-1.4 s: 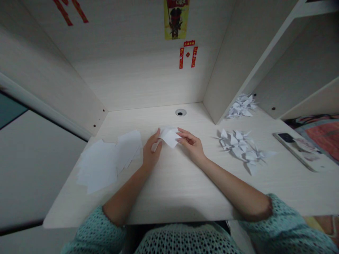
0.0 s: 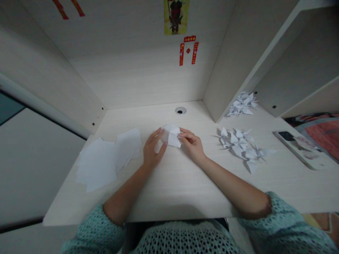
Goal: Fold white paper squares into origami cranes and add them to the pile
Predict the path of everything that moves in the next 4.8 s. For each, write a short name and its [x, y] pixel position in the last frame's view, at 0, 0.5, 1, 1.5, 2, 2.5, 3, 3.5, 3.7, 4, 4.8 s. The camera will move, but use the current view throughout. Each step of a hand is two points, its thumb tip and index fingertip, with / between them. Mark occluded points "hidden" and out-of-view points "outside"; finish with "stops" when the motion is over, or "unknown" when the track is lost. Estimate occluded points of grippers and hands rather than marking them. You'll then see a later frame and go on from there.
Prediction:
white origami paper square: [171, 136] [169, 139] [169, 138] [170, 139] [171, 136] [171, 140] [171, 141] [170, 142] [172, 143] [175, 147] [173, 146]
left hand: [166, 144]/[165, 131] [172, 147]/[164, 131] [171, 146]/[164, 139] [169, 145]/[166, 142] [168, 145]/[167, 142] [170, 145]/[165, 143] [168, 141]/[169, 139] [166, 139]/[167, 140] [171, 144]/[171, 142] [175, 148]/[175, 149] [170, 143]/[170, 146]
right hand: [179, 137]/[177, 137] [177, 141]/[175, 141] [177, 141]/[175, 141] [176, 141]/[174, 142] [176, 143]/[174, 144] [176, 142]/[173, 140] [174, 143]/[174, 141] [173, 144]/[176, 134] [176, 141]/[177, 133] [174, 143]/[174, 137] [173, 143]/[173, 142]

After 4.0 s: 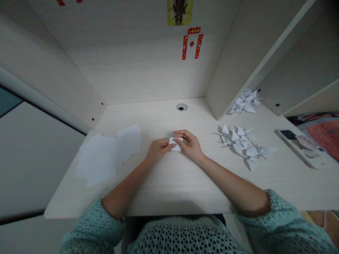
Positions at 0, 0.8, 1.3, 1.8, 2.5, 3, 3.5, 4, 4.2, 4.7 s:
white origami paper square: [175, 144] [173, 142] [174, 142] [175, 140] [174, 140] [172, 142] [175, 139] [176, 141] [174, 137] [170, 134]
left hand: [175, 145]/[176, 146] [170, 139]/[170, 143] [170, 139]/[166, 145] [174, 142]/[173, 144] [173, 141]/[173, 144] [175, 143]/[175, 143] [174, 142]/[172, 148] [178, 147]/[176, 151] [176, 144]/[175, 146] [171, 140]/[174, 144]
right hand: [175, 139]/[174, 133] [174, 139]/[173, 138] [173, 140]/[174, 140] [175, 137]/[178, 141] [177, 135]/[179, 142] [177, 138]/[178, 144] [180, 134]/[180, 139] [179, 136]/[179, 139] [180, 134]/[178, 135] [173, 141]/[175, 144]

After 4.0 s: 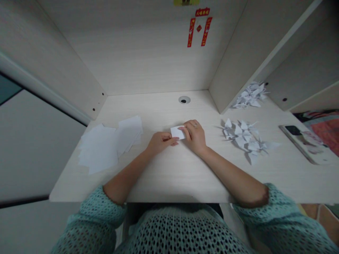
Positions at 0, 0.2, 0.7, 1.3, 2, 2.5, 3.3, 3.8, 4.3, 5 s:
white origami paper square: [177, 133] [176, 129] [172, 126] [173, 127] [172, 126] [173, 127] [172, 127] stops
left hand: [179, 139]/[177, 143] [177, 136]/[176, 138] [173, 132]/[175, 136] [175, 132]/[177, 136] [174, 132]/[175, 135] [172, 131]/[170, 137] [169, 128]/[166, 136] [166, 128]/[163, 137] [168, 127]/[166, 133] [169, 127]/[170, 133]
right hand: [180, 128]/[180, 132] [182, 126]/[179, 127] [174, 133]/[176, 136] [179, 130]/[179, 134] [178, 129]/[178, 133] [177, 129]/[179, 133] [171, 136]/[176, 140] [170, 136]/[176, 140] [174, 133]/[176, 136] [179, 128]/[179, 120]

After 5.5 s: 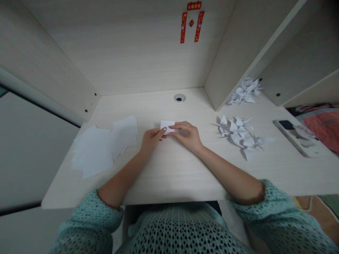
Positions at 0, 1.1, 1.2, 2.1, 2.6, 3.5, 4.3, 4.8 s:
left hand: [167, 129]/[168, 134] [167, 131]/[167, 124] [168, 131]/[168, 127] [167, 131]/[166, 125] [167, 131]/[165, 125] [168, 132]/[167, 125] [167, 131]/[164, 128] [167, 132]/[164, 127]

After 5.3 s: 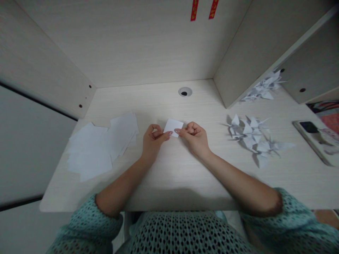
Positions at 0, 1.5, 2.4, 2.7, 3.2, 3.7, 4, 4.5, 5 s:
white origami paper square: [173, 128] [173, 137] [173, 128] [172, 128] [172, 127] [172, 130] [172, 130] [172, 128] [172, 128]
left hand: [171, 133]/[163, 132] [174, 134]/[173, 135] [173, 137]/[172, 122] [174, 136]/[172, 124] [175, 137]/[171, 123] [172, 135]/[172, 128] [171, 133]/[171, 131] [171, 132]/[169, 129] [171, 132]/[168, 130]
right hand: [177, 131]/[188, 133] [176, 135]/[173, 129] [174, 136]/[173, 126] [174, 136]/[173, 128] [175, 135]/[173, 126] [176, 134]/[175, 130] [176, 134]/[176, 133] [176, 133]/[177, 129] [176, 133]/[177, 130]

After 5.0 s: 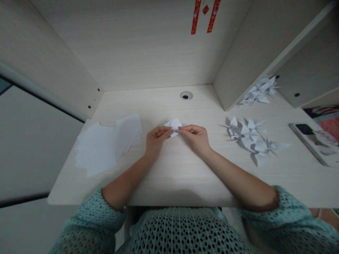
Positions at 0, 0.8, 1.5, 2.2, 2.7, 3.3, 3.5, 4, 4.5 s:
left hand: [173, 131]/[171, 130] [173, 131]/[169, 132] [174, 131]/[170, 133] [173, 130]/[164, 132] [177, 134]/[165, 126] [176, 134]/[172, 126] [174, 132]/[171, 128] [171, 131]/[166, 120] [172, 132]/[173, 126]

